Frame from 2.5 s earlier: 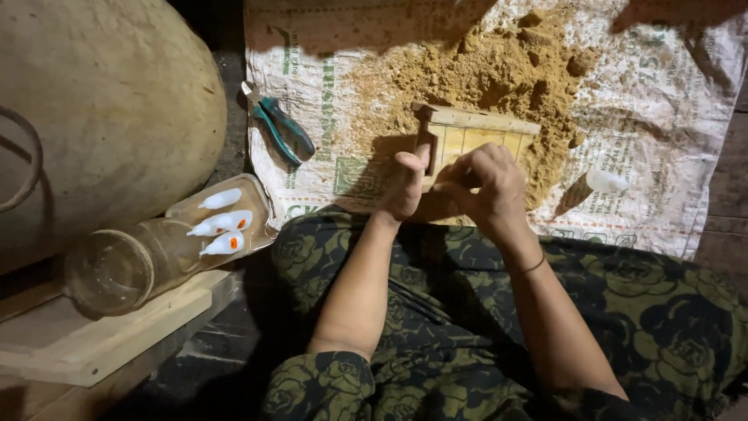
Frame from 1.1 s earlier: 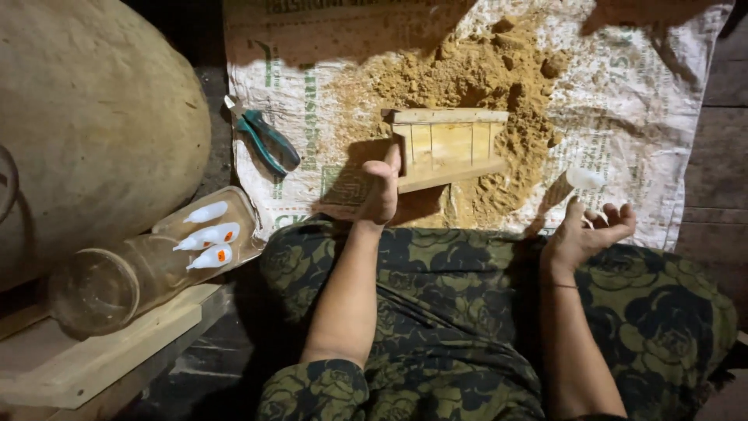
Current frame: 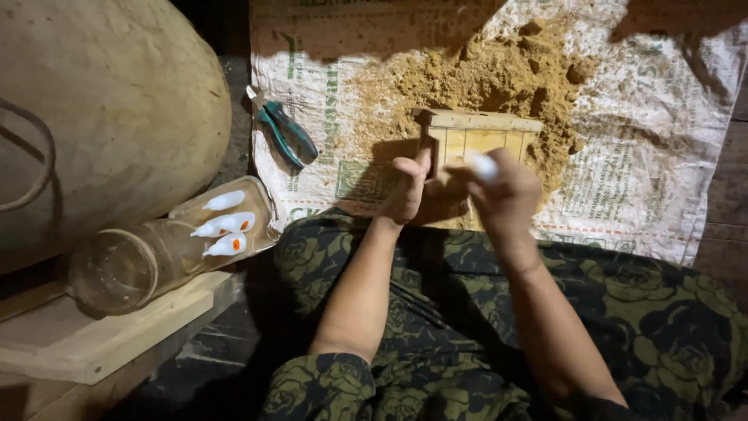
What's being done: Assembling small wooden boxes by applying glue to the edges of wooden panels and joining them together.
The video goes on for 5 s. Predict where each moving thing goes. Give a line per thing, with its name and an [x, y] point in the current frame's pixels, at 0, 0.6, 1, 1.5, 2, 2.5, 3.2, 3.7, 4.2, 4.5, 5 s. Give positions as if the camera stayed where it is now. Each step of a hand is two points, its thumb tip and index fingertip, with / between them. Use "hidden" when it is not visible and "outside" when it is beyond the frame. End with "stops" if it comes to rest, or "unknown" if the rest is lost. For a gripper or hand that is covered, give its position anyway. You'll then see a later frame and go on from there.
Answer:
white plastic glue bottle: [480, 167] [484, 197] [455, 204] [441, 206] [439, 207] [439, 206] [442, 206] [457, 204] [472, 199] [479, 198] [490, 195]
left hand: [413, 152]/[440, 131] [395, 141]/[428, 115] [400, 137]/[435, 106] [387, 146]/[434, 107] [392, 142]/[433, 113] [396, 139]/[437, 109] [393, 142]/[438, 108] [400, 135]/[438, 108] [402, 136]/[437, 111] [396, 142]/[433, 115] [403, 144]/[436, 119]
right hand: [455, 168]/[479, 167] [481, 208]/[493, 191] [456, 208]/[462, 195] [443, 208]/[445, 200] [443, 210]/[443, 202] [444, 211]/[444, 204] [446, 210]/[446, 202] [460, 206]/[461, 199] [472, 202]/[476, 194] [478, 200]/[483, 192] [487, 198]/[493, 189]

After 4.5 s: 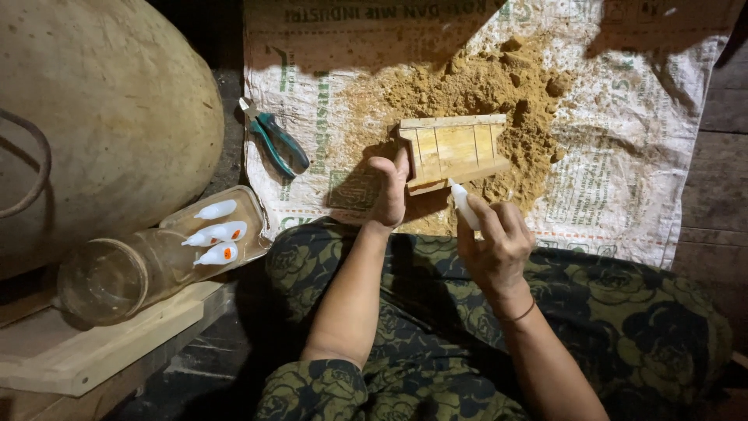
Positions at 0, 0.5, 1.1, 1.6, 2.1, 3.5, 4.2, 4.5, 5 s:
small wooden box: [452, 152] [453, 151] [452, 152] [447, 153] [448, 155] [406, 145] [407, 127] [405, 127] [395, 120]
white plastic glue bottle: [464, 205] [473, 203] [487, 199] [497, 196] [507, 195] [599, 189] [594, 184] stops
left hand: [384, 153]/[420, 128] [391, 155]/[423, 131] [392, 154]/[420, 130] [390, 165]/[410, 149] [389, 163]/[419, 141] [423, 178]/[416, 136] [444, 152]/[423, 140] [437, 145]/[417, 125] [431, 130]/[412, 106]
right hand: [464, 208]/[468, 200] [473, 206]/[478, 197] [487, 202]/[492, 192] [497, 199]/[504, 191] [506, 196]/[514, 188] [601, 193]/[605, 205] [478, 322]/[493, 311] [461, 294]/[479, 278] [456, 284]/[458, 290]

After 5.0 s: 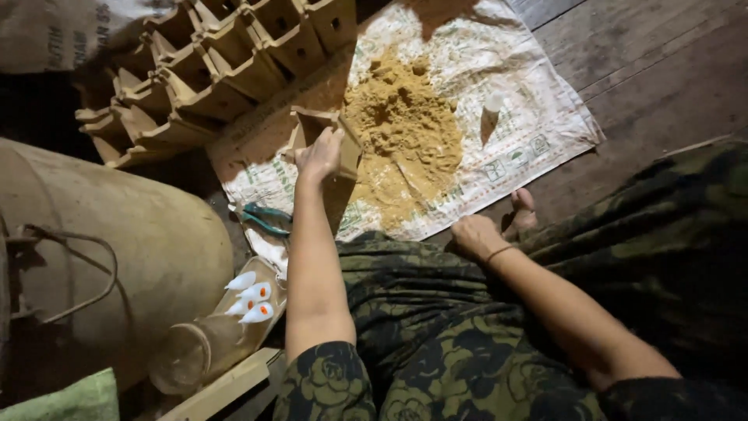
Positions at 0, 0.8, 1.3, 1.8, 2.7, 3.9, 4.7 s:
small wooden box: [324, 140] [323, 143] [312, 154] [321, 176] [403, 173] [358, 162] [369, 157]
left hand: [345, 129]/[333, 128] [342, 131]/[330, 131] [314, 147]/[311, 144] [288, 164]/[307, 186] [402, 217]/[393, 206] [345, 185]/[344, 181] [355, 180]/[357, 183]
right hand: [457, 235]/[463, 240] [440, 202]/[445, 198] [468, 190]/[469, 184] [511, 72]/[508, 69] [444, 152]/[439, 163] [416, 132]/[417, 129] [403, 147]/[406, 140]

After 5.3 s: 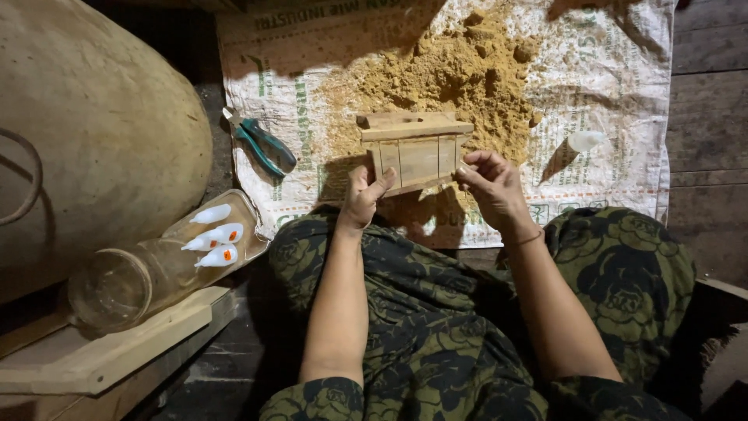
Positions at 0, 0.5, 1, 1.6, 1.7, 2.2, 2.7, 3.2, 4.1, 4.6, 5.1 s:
left hand: [388, 174]/[389, 174] [380, 169]/[382, 175] [378, 164]/[374, 176] [375, 168]/[377, 171] [377, 169]/[379, 174] [384, 167]/[383, 177] [384, 151]/[386, 168] [384, 161]/[380, 178] [374, 155]/[375, 170] stops
right hand: [461, 169]/[469, 158] [451, 179]/[466, 151] [478, 160]/[480, 150] [465, 161]/[471, 163] [457, 167]/[468, 160] [471, 164]/[478, 152] [487, 167]/[493, 163] [464, 167]/[475, 153] [491, 162]/[494, 164] [410, 187]/[408, 170] [486, 155]/[499, 139]

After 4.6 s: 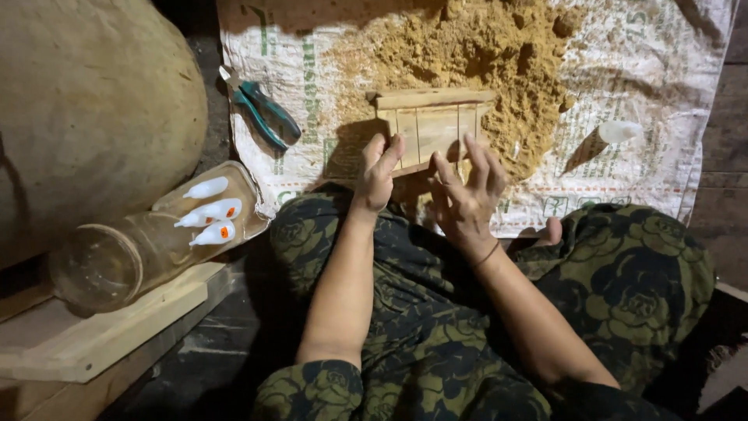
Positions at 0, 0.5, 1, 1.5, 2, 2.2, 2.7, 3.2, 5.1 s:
small wooden box: [434, 129] [429, 127] [431, 122] [433, 127] [436, 128] [437, 129] [436, 125] [443, 135] [472, 142]
left hand: [401, 136]/[401, 156] [397, 140]/[395, 157] [388, 145]/[389, 123] [389, 142]/[402, 137] [389, 136]/[409, 117] [389, 125]/[414, 156] [385, 142]/[392, 119] [389, 148]/[394, 125] [410, 141]/[431, 136]
right hand: [430, 176]/[430, 158] [511, 142]/[528, 125] [495, 132]/[502, 140] [417, 185]/[423, 151] [423, 186]/[429, 161] [424, 185]/[428, 161] [463, 169]/[469, 154] [520, 149]/[524, 159] [479, 165]/[483, 172]

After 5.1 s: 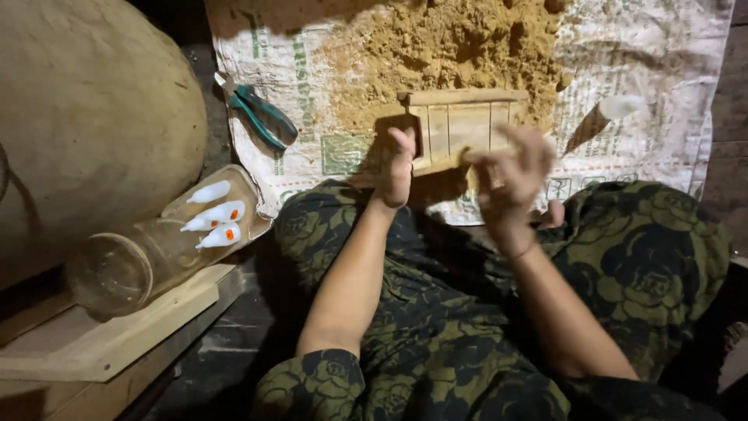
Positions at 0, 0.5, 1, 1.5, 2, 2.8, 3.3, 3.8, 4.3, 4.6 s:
small wooden box: [464, 127] [465, 127] [466, 128] [460, 134] [459, 135] [445, 134] [454, 139] [449, 130] [440, 129] [436, 129]
left hand: [401, 130]/[423, 124] [412, 123]/[436, 111] [399, 132]/[428, 122] [386, 146]/[405, 132] [399, 141]/[416, 127] [390, 146]/[389, 133] [397, 144]/[389, 134] [402, 140]/[399, 125] [382, 146]/[367, 127] [374, 146]/[372, 125]
right hand: [468, 149]/[474, 156] [427, 186]/[428, 161] [417, 190]/[413, 171] [441, 191]/[441, 168] [429, 200]/[427, 175] [458, 189]/[460, 158] [439, 206]/[439, 181] [451, 190]/[452, 160] [459, 187]/[459, 165] [501, 157]/[496, 149]

